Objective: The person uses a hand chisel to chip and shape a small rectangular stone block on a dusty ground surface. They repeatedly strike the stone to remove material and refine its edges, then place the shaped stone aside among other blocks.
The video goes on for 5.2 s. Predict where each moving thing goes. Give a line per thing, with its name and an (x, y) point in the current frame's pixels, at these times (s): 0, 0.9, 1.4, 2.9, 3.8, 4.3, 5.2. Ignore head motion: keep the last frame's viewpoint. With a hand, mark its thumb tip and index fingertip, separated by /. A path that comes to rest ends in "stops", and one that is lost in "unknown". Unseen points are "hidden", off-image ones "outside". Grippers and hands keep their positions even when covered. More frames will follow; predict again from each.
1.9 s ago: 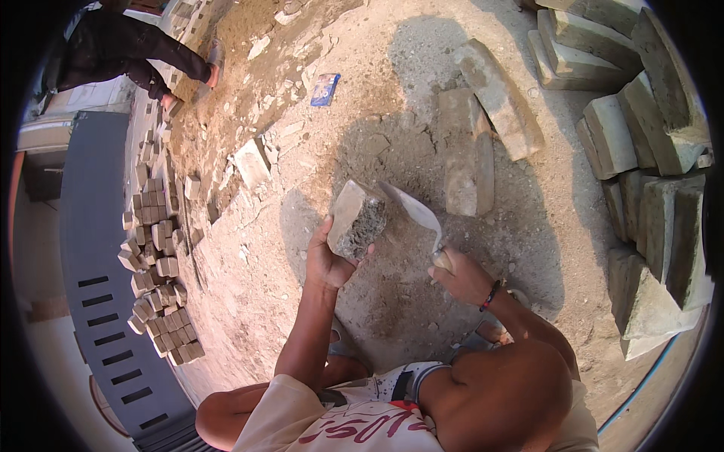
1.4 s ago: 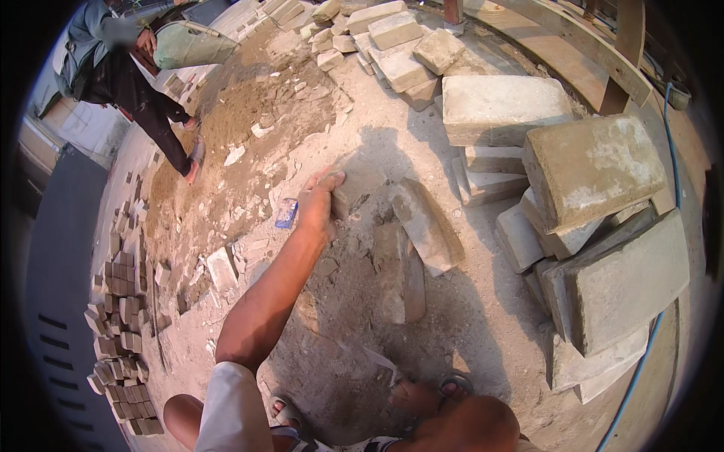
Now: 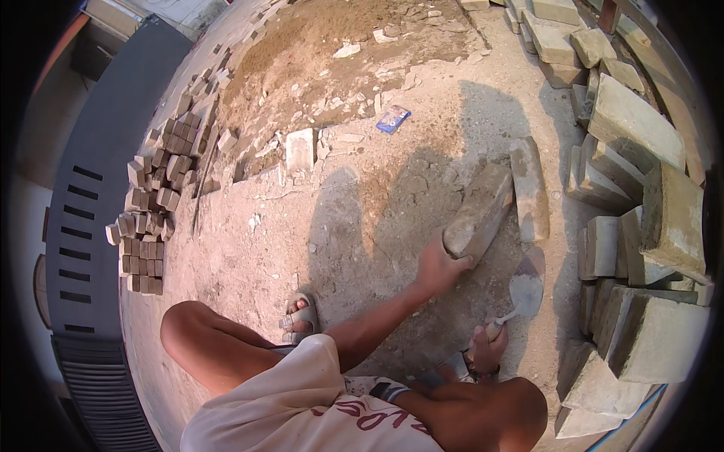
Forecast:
metal trowel with wooden handle: (525, 292) (460, 224) (403, 253) (462, 234) (535, 215) (420, 252) (481, 185)
rectangular mortar-crusted stone block: (480, 212) (415, 237) (406, 239) (403, 257) (384, 257) (388, 262) (374, 266)
left hand: (471, 259)/(447, 230) (390, 260)/(382, 217) (386, 266)/(376, 222) (391, 277)/(381, 219) (383, 288)/(361, 245) (386, 296)/(365, 251) (376, 302)/(353, 260)
right hand: (479, 328)/(487, 317) (449, 293)/(460, 282) (428, 314)/(439, 299) (456, 304)/(468, 283) (461, 295)/(469, 286) (430, 295)/(439, 289) (438, 264)/(449, 257)

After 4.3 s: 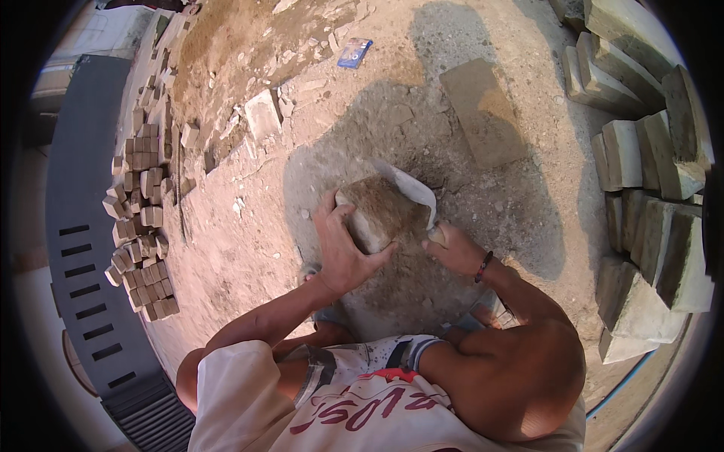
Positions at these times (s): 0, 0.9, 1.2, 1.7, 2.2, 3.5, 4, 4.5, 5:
metal trowel with wooden handle: (412, 189) (463, 97) (414, 130) (409, 186) (423, 145) (407, 163) (404, 180) (362, 198) (383, 165)
rectangular mortar-crusted stone block: (380, 211) (366, 220) (363, 222) (370, 223) (360, 228) stops
left hand: (389, 249)/(350, 206) (380, 258)/(339, 220) (376, 260)/(335, 226) (383, 264)/(340, 229) (370, 269)/(327, 237) (369, 270)/(326, 241) (376, 267)/(334, 235) (381, 268)/(335, 238) (381, 274)/(334, 244)
right hand: (437, 234)/(444, 225) (438, 199)/(447, 188) (423, 208)/(434, 200) (424, 237)/(433, 230) (434, 217)/(442, 200) (423, 229)/(437, 218) (424, 221)/(437, 214) (410, 226)/(425, 212) (421, 212)/(434, 197)

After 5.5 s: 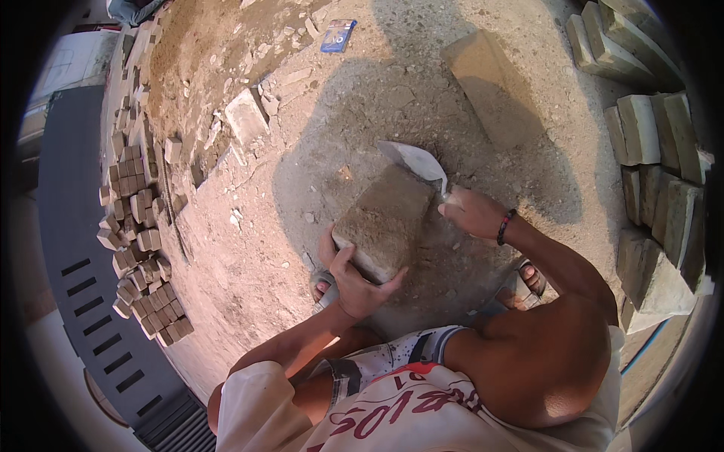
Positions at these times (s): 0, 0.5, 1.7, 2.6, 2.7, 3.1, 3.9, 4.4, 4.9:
metal trowel with wooden handle: (417, 162) (394, 220) (414, 165) (459, 173) (459, 169) (432, 171) (442, 130) (427, 188) (470, 164)
rectangular mortar-crusted stone block: (384, 223) (382, 224) (375, 231) (423, 229) (420, 228) (376, 220) (387, 209) (399, 199) (399, 196)
left hand: (401, 270)/(353, 245) (391, 271)/(343, 248) (366, 289)/(332, 250) (407, 292)/(430, 292) (400, 289)/(424, 291) (366, 271)/(350, 236) (398, 261)/(332, 208) (420, 238)/(343, 193) (378, 225)/(342, 195)
right hand: (442, 209)/(453, 201) (434, 268)/(445, 250) (445, 227)/(455, 212) (500, 222)/(511, 208) (499, 214)/(508, 197) (469, 240)/(481, 220) (467, 224)/(472, 204) (473, 245)/(478, 231) (494, 231)/(502, 216)

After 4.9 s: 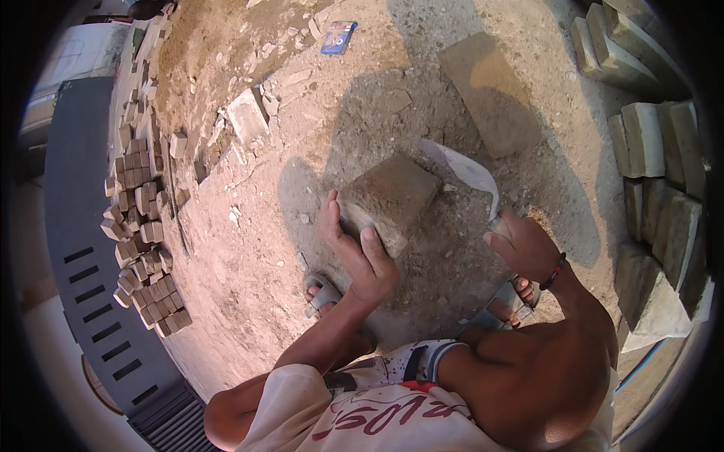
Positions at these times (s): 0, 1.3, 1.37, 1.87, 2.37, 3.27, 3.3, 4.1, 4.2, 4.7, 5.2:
metal trowel with wooden handle: (466, 171) (362, 175) (375, 205) (407, 157) (408, 200) (435, 156) (432, 151) (396, 227) (425, 184) (452, 168) (455, 166)
rectangular mortar-crusted stone block: (387, 201) (374, 210) (383, 207) (385, 211) (394, 218) (387, 211) (387, 211) (384, 211) (387, 213) (385, 209) (390, 192)
left hand: (365, 230)/(331, 199) (360, 236)/(319, 213) (363, 237)/(322, 214) (368, 245)/(330, 222) (363, 219)/(351, 204) (328, 209)/(329, 203) (326, 210)/(327, 203) (319, 214)/(321, 204) (322, 210)/(323, 199) (355, 225)/(332, 201) (397, 220)/(336, 180)
right hand: (487, 240)/(498, 225) (427, 249)/(440, 226) (437, 245)/(449, 223) (448, 223)/(464, 204) (448, 255)/(459, 235) (464, 219)/(480, 201) (465, 215)/(481, 198) (452, 277)/(466, 259) (457, 247)/(472, 233) (470, 229)/(484, 224) (466, 231)/(475, 217)

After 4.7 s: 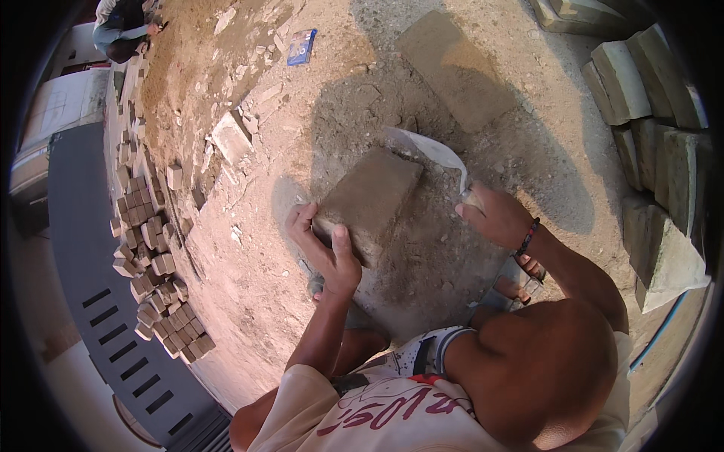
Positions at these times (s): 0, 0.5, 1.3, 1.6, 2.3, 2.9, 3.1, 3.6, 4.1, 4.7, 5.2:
metal trowel with wooden handle: (434, 151) (436, 149) (428, 143) (403, 152) (430, 119) (390, 110) (392, 164) (386, 157) (402, 138) (421, 147) (419, 145)
rectangular mortar-crusted stone block: (368, 202) (369, 184) (343, 161) (340, 172) (327, 195) (336, 212) (340, 211) (340, 211) (341, 211) (358, 201) (338, 183)
left hand: (340, 222)/(316, 202) (381, 211)/(314, 182) (311, 167)/(295, 165) (300, 183)/(289, 179) (296, 234)/(285, 203) (316, 261)/(313, 215) (318, 261)/(315, 214) (317, 263)/(316, 216) (321, 265)/(309, 210) (361, 244)/(325, 176) (346, 189)/(283, 154)
right hand: (462, 210)/(477, 203) (458, 212)/(467, 197) (442, 199)/(456, 187) (427, 203)/(439, 187) (439, 187)/(444, 178) (416, 193)/(420, 181) (419, 212)/(425, 204) (415, 224)/(419, 209) (424, 197)/(433, 188) (446, 209)/(453, 197) (437, 220)/(446, 204)

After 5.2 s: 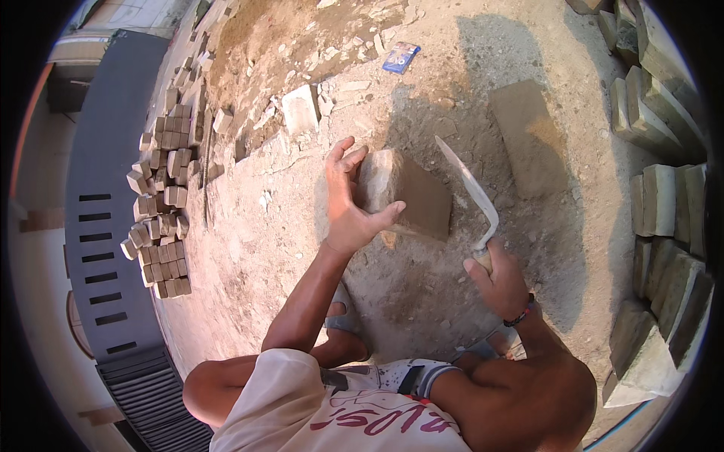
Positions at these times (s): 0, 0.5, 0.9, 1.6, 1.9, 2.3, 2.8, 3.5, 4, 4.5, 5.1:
metal trowel with wooden handle: (475, 190) (501, 165) (499, 136) (523, 157) (488, 182) (488, 151) (456, 146) (387, 203) (422, 229) (427, 215) (467, 209)
rectangular mortar-crusted stone block: (400, 194) (418, 180) (446, 177) (457, 173) (458, 173) (434, 173) (395, 181) (386, 212) (391, 216) (392, 220) (397, 218)
left hand: (405, 203)/(361, 148) (438, 207)/(394, 177) (454, 208)/(418, 169) (465, 206)/(430, 166) (468, 204)/(432, 166) (442, 198)/(409, 169) (351, 156)/(352, 163) (366, 209)/(338, 178) (372, 213)/(339, 180) (376, 218)/(339, 187) (372, 197)/(350, 179)
right hand: (466, 261)/(477, 250) (505, 251)/(514, 230) (514, 214)/(532, 200) (529, 229)/(546, 215) (510, 258)/(524, 238) (512, 222)/(526, 212) (457, 221)/(469, 205) (419, 256)/(432, 243) (449, 275)/(459, 269) (455, 274)/(467, 263) (475, 267)/(489, 261)

